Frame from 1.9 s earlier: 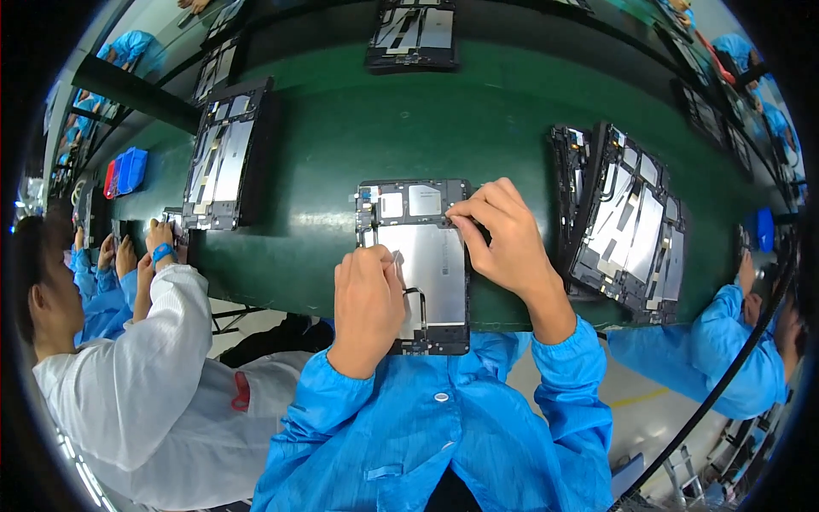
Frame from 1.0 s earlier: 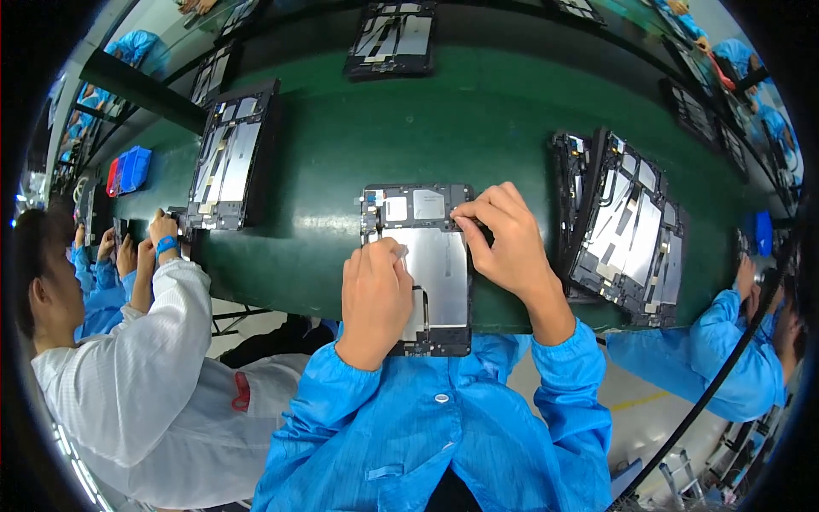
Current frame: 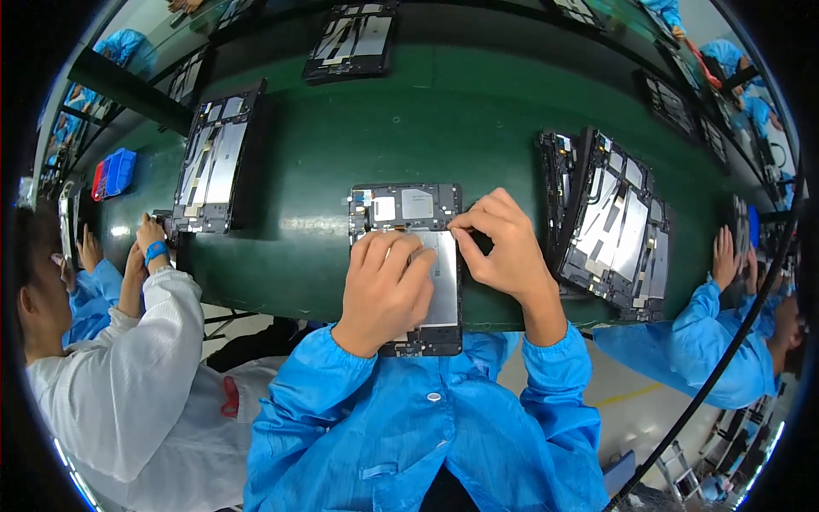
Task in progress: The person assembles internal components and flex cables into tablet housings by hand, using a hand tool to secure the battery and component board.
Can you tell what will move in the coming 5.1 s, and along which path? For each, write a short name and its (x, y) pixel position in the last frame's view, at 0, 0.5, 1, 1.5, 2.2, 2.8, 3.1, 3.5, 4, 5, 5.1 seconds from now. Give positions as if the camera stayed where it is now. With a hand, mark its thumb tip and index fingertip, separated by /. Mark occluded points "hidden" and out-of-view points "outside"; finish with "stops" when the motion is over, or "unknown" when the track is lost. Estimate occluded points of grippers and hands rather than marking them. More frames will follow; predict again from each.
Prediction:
left hand: (420, 274)/(427, 253) (419, 261)/(428, 232) (414, 259)/(430, 234) (415, 260)/(431, 236) (418, 261)/(433, 237) (419, 260)/(432, 237) (418, 259)/(437, 234) (419, 255)/(431, 224) (417, 257)/(432, 226) (417, 245)/(432, 230) (415, 248)/(431, 230)
right hand: (460, 233)/(456, 226) (464, 234)/(458, 227) (464, 242)/(456, 232) (466, 236)/(458, 228) (463, 238)/(457, 231) (462, 237)/(457, 232) (459, 226)/(455, 218) (446, 215)/(441, 206) (437, 216)/(426, 204) (434, 214)/(422, 195) (441, 216)/(429, 185)

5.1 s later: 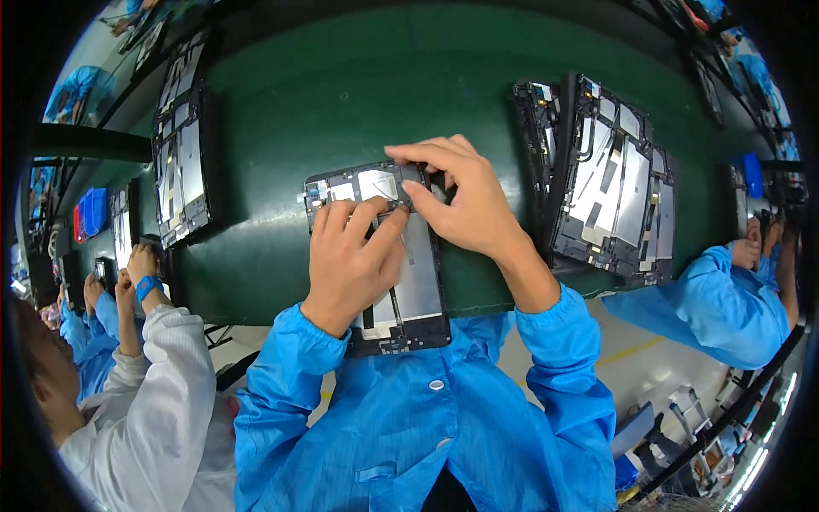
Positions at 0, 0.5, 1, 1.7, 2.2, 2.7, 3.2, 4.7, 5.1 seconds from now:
open black tablet housing with silver panel: (379, 257) (378, 259) (377, 260) (389, 259) hidden hidden hidden (375, 232) (379, 238)
open black tablet housing with silver panel: (183, 69) (183, 69) (183, 69) (183, 69) (183, 69) (106, 100) (106, 90) (258, 118) (248, 109)
left hand: (387, 234)/(401, 213) (385, 241)/(402, 215) (390, 242)/(403, 216) (405, 244)/(413, 214) (338, 256)/(332, 226) (171, 298)/(169, 282) (269, 235)/(261, 211) (328, 264)/(293, 235) (351, 278)/(322, 244)
right hand: (411, 196)/(390, 163) (420, 210)/(396, 168) (420, 208)/(399, 164) (217, 85)/(220, 70) (157, 71)/(173, 43) (162, 96)/(175, 60) (153, 76)/(168, 59) (277, 56)/(283, 43) (272, 40)/(278, 42)

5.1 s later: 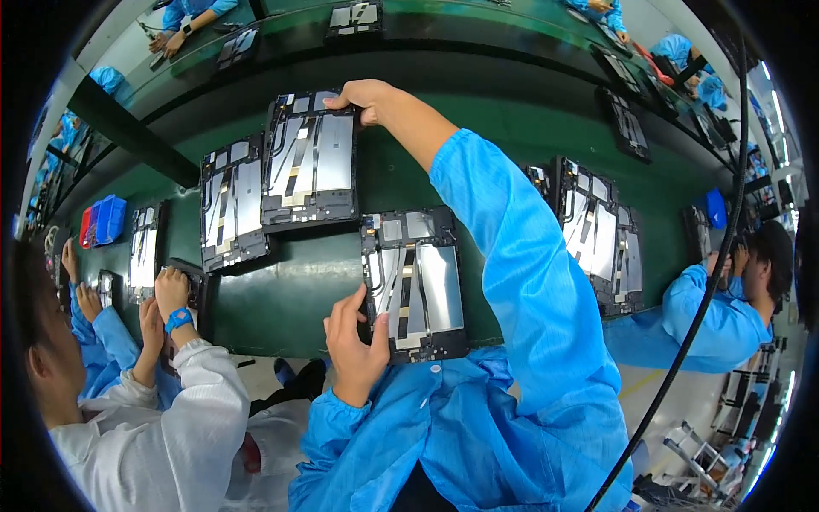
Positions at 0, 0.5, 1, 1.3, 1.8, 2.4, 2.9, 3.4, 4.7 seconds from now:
open black tablet housing with silver panel: (412, 284) (426, 294) (437, 294) stops
open black tablet housing with silver panel: (311, 159) (333, 167) (330, 190) stops
left hand: (385, 318)/(364, 285) (393, 325)/(377, 294) (390, 307)/(383, 290) (381, 310)/(380, 295) (370, 338)/(383, 328) (378, 348)/(391, 332) (388, 340)/(394, 327) (387, 329)/(375, 317) (390, 304)/(372, 314)
right hand: (324, 101)/(327, 104) (348, 115)/(356, 117) (359, 149)/(368, 126) (437, 266)/(421, 255) (418, 310)/(410, 301) (402, 309)/(404, 304) (401, 306)/(400, 299) (399, 303)/(399, 296) (410, 293)/(401, 288)

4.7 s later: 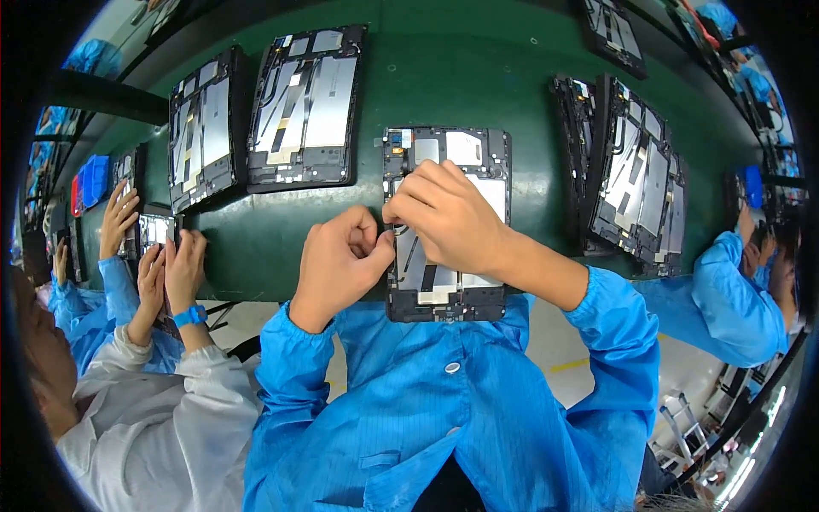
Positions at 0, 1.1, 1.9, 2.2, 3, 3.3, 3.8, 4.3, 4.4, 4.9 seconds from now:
left hand: (388, 237)/(366, 249) (393, 225)/(383, 235) (387, 203)/(377, 181) (389, 185)/(378, 184) (391, 178)/(380, 189) (394, 178)/(384, 191) (393, 180)/(385, 192) (392, 207)/(374, 196) (403, 262)/(365, 230) (430, 303)/(381, 273)
right hand: (413, 223)/(400, 218) (402, 204)/(397, 196) (397, 172)/(393, 158) (394, 164)/(391, 149) (399, 160)/(401, 145) (396, 160)/(394, 149) (398, 159)/(393, 154) (410, 164)/(401, 119) (494, 354)/(464, 314) (517, 467)/(510, 476)

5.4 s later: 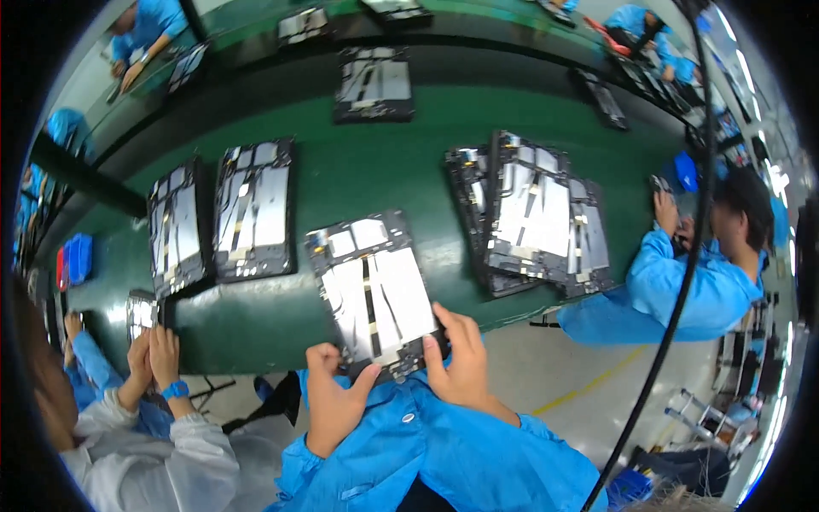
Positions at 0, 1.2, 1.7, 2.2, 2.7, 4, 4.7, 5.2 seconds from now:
open black tablet housing with silver panel: (375, 297) (218, 70) (236, 69) (222, 91) (138, 171) stops
open black tablet housing with silver panel: (375, 83) (375, 83) (375, 83) (375, 83) (288, 84) (333, 221) (383, 303) (381, 305)
left hand: (374, 370)/(338, 354) (186, 105)/(183, 101) (246, 96)/(203, 94) (232, 115)/(211, 124) (280, 102)/(258, 104) (344, 234)/(305, 185) (352, 332)/(331, 306) (330, 301)/(330, 287)
right hand: (428, 340)/(438, 308) (397, 326)/(392, 312) (402, 323)/(397, 308) (404, 322)/(398, 307) (407, 319)/(401, 301) (455, 225)/(447, 221) (370, 244)/(354, 237) (376, 240)/(374, 238)

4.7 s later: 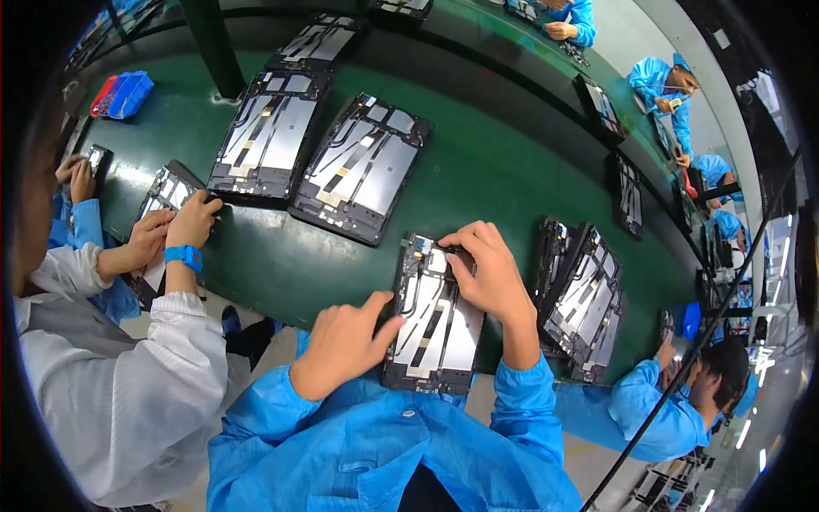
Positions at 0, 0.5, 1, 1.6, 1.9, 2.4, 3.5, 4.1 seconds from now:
left hand: (398, 325)/(388, 292) (392, 287)/(400, 276) (382, 296)/(396, 286) (394, 286)/(386, 282) (393, 288)/(384, 283) (400, 280)/(389, 278) (406, 278)/(409, 271) (403, 288)/(406, 280)

